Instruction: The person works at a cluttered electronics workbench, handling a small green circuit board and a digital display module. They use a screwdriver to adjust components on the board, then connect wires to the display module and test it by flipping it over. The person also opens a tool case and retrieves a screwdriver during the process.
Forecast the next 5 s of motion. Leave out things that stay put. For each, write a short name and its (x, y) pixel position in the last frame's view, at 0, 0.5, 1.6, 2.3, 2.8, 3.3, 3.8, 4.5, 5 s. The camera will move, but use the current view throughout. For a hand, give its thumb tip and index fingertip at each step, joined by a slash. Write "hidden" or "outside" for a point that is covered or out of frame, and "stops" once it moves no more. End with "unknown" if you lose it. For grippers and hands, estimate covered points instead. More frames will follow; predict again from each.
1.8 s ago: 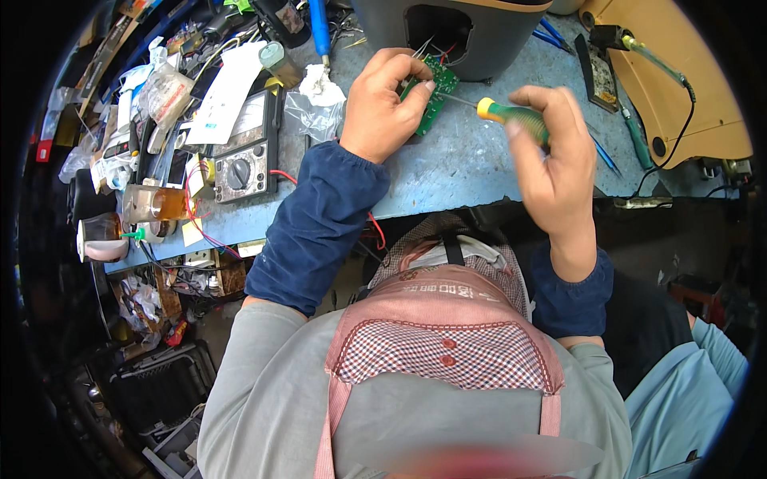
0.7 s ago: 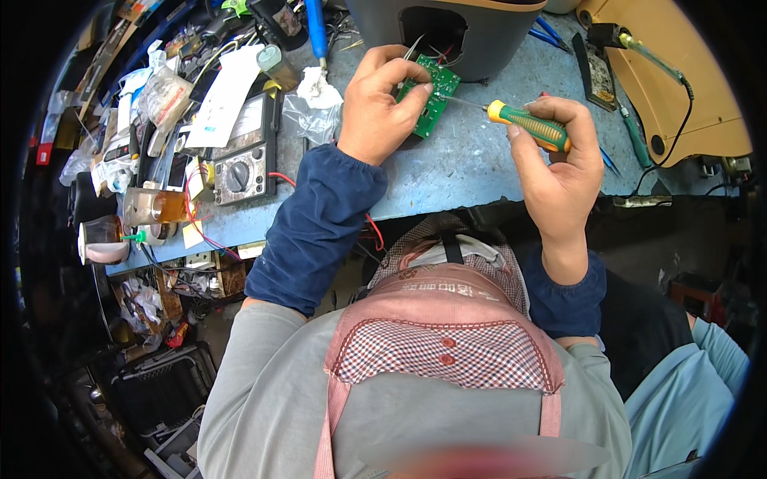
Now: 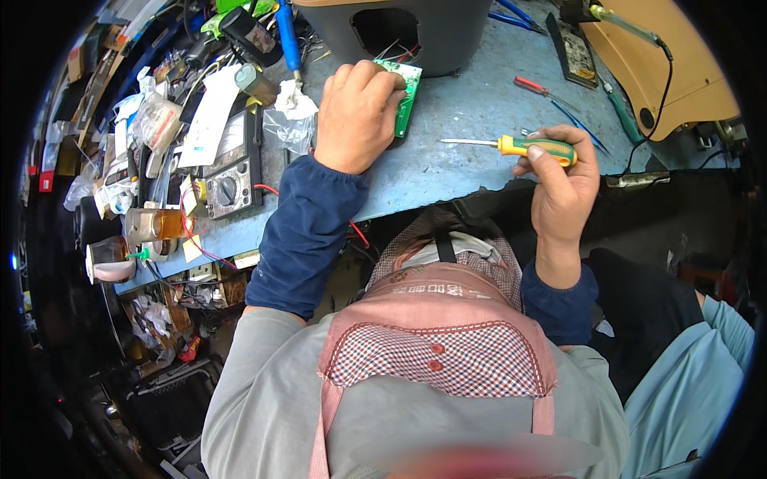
green and yellow screwdriver: (518, 146) (509, 148) (477, 142) (463, 145) (451, 150) (461, 145) (457, 147) (455, 151) (453, 155)
green circuit board with digital display: (405, 93) (392, 93) (400, 91) (401, 90) (402, 92) (402, 92) (392, 99) (389, 94) (387, 94)
black plastic panel cover: (397, 137) (388, 132) (381, 108) (380, 107) (379, 108) (378, 107) (368, 116) (358, 104) (359, 108)
left hand: (398, 93)/(400, 85) (335, 95)/(329, 94) (411, 135)/(366, 97) (408, 134)/(368, 101) (410, 135)/(372, 102) (409, 133)/(369, 100) (407, 140)/(356, 94) (391, 141)/(389, 120) (393, 140)/(393, 126)
right hand: (535, 148)/(547, 130) (525, 149)/(533, 134) (480, 150)/(499, 129) (467, 156)/(474, 138) (461, 166)/(464, 132) (469, 165)/(475, 122) (461, 162)/(472, 128) (451, 165)/(468, 133) (457, 161)/(466, 136)

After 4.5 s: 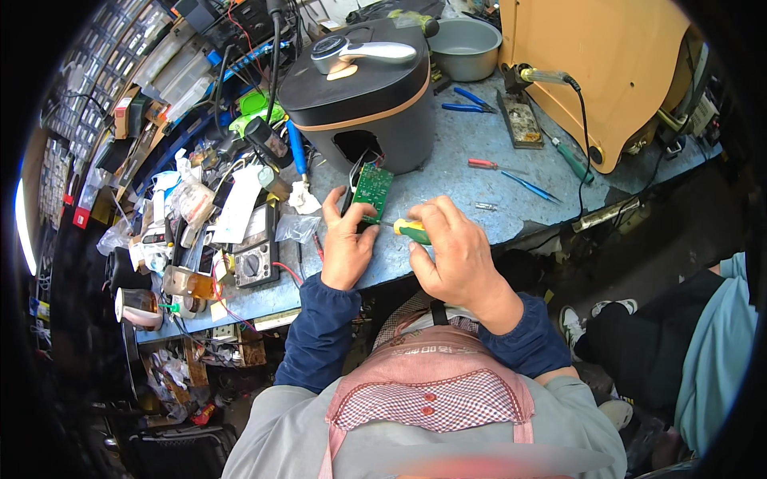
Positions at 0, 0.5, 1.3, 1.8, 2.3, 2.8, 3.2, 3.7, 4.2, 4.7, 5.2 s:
green and yellow screwdriver: (407, 229) (406, 232) (457, 212) (450, 211) (404, 217) (396, 220) (385, 230) (397, 220) (401, 215) (397, 220) (395, 222)
black plastic panel cover: (349, 201) (351, 204) (371, 222) (362, 217) (361, 203) (361, 202) (361, 202) (356, 215) stops
left hand: (376, 228)/(371, 212) (378, 228)/(376, 217) (342, 200)/(336, 196) (381, 219)/(344, 197) (388, 214)/(360, 200) (386, 214)/(359, 199) (386, 216)/(359, 197) (372, 210)/(355, 194) (368, 213)/(361, 202) stops
right hand: (406, 240)/(415, 214) (411, 236)/(414, 216) (469, 215)/(474, 202) (456, 217)/(466, 199) (411, 224)/(419, 205) (411, 234)/(405, 219) (392, 236)/(391, 205) (401, 228)/(414, 200) (417, 219)/(416, 195) (409, 230)/(412, 200) (403, 233)/(409, 202)

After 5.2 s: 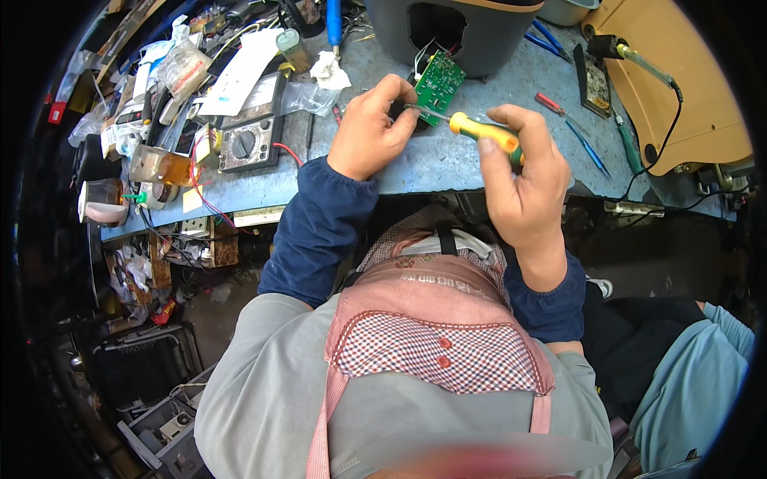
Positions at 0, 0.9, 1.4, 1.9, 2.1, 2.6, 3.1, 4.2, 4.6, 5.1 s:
green and yellow screwdriver: (472, 128) (538, 138) (501, 114) stops
green circuit board with digital display: (437, 85) (431, 88) (437, 91) (443, 88) (443, 77) (452, 87) (461, 91) (437, 89) stops
black plastic panel cover: (400, 110) (411, 121) (427, 128) (419, 101) (421, 108) (402, 85) (377, 83) (369, 70) stops
left hand: (413, 113)/(407, 99) (404, 96)/(393, 95) (376, 79)/(366, 63) (416, 83)/(417, 82) (419, 78)/(428, 81) (396, 72)/(405, 66) (358, 61)/(354, 51) (428, 78)/(423, 58) stops
right hand: (476, 144)/(497, 112) (534, 156)/(551, 141) (460, 136)/(478, 112) (418, 113)/(454, 89) (426, 96)/(446, 88) (462, 91)/(455, 78) (481, 96)/(463, 78) (455, 116)/(448, 88) (455, 118)/(449, 87) (456, 118)/(454, 85)

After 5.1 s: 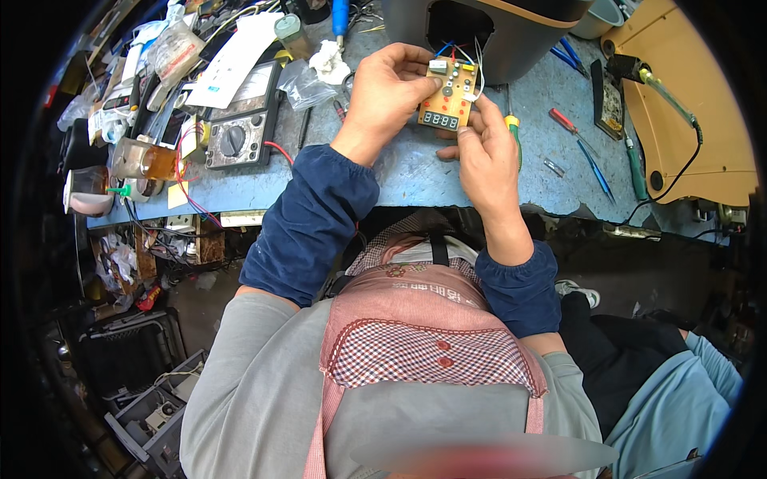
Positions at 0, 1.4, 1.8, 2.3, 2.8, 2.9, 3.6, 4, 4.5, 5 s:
green circuit board with digital display: (447, 95) (454, 91) (454, 98) (449, 99) (445, 98) (445, 98) (426, 95) (418, 96) stops
corded soldering iron: (666, 96) (666, 96) (666, 96) (666, 96) (666, 96) (666, 96) (670, 99) (672, 173) (669, 170) (714, 139)
left hand: (440, 79)/(437, 59) (440, 63)/(454, 72) (431, 70)/(448, 72) (423, 67)/(444, 74) (420, 67)/(447, 74) (423, 65)/(450, 73) (415, 64)/(433, 68) (407, 61)/(421, 65) stops
right hand: (465, 127)/(465, 90) (438, 130)/(458, 91) (436, 135)/(460, 93) (434, 137)/(453, 112) (435, 139)/(451, 111) (436, 138)/(451, 110) (661, 86)/(661, 90) (669, 151)/(667, 155) (657, 146)/(656, 147) (706, 120)/(705, 119)

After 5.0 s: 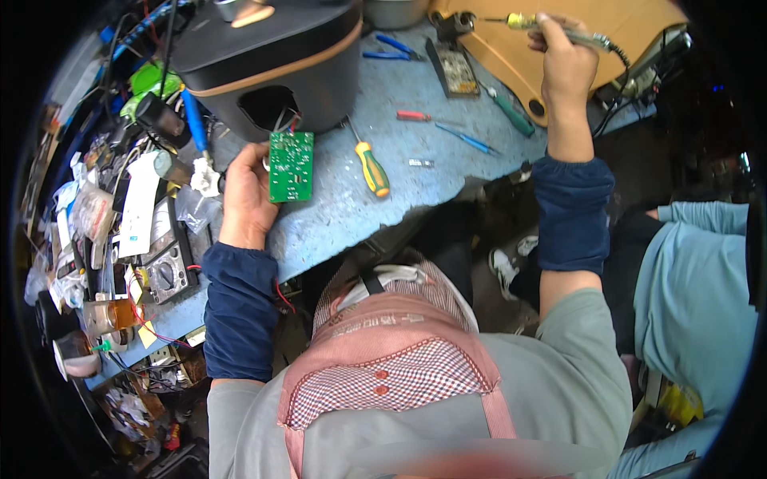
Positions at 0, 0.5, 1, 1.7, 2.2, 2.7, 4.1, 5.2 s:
green circuit board with digital display: (291, 165) (290, 164) (272, 161) (293, 165) stops
corded soldering iron: (554, 31) (504, 33) (501, 28) (498, 21) stops
left hand: (265, 144)/(280, 140) (262, 144)/(276, 141) (241, 140)/(245, 135) (473, 291)/(466, 279) (488, 291)/(502, 236) (502, 305)/(486, 298) (499, 304)/(496, 295) (316, 237)/(312, 220)
right hand: (546, 19)/(546, 18) (475, 31)/(471, 31) (471, 191)/(487, 184) (535, 272)/(508, 236) (532, 252)/(523, 255) (484, 282)/(483, 261) (472, 295)/(470, 261) (543, 194)/(541, 195)

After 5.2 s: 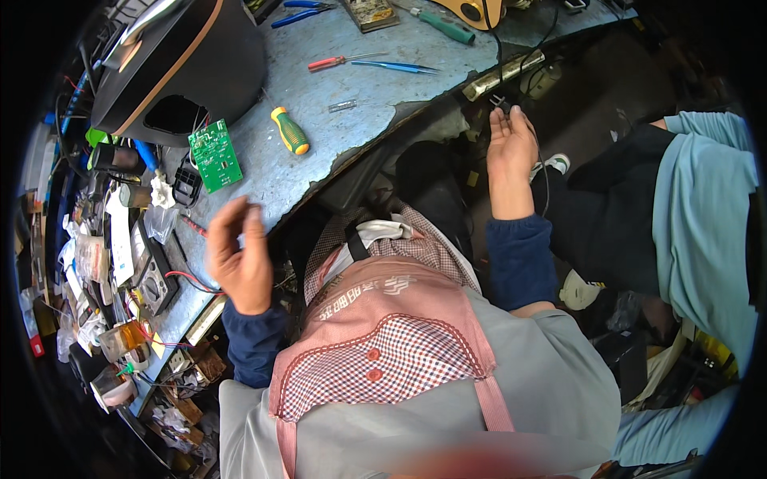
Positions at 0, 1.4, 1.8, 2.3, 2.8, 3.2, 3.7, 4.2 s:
left hand: (254, 215)/(245, 201) (238, 148)/(237, 140) (239, 151)/(233, 137) (226, 167)/(214, 157) (233, 170)/(218, 151) (244, 167)/(219, 146) (248, 166)/(197, 140) (254, 167)/(207, 139)
right hand: (514, 108)/(513, 110) (395, 141)/(393, 137) (338, 149)/(336, 144) (237, 151)/(243, 121) (224, 145)/(231, 124) (232, 137)/(228, 125) (237, 133)/(229, 126) (231, 135)/(226, 126)

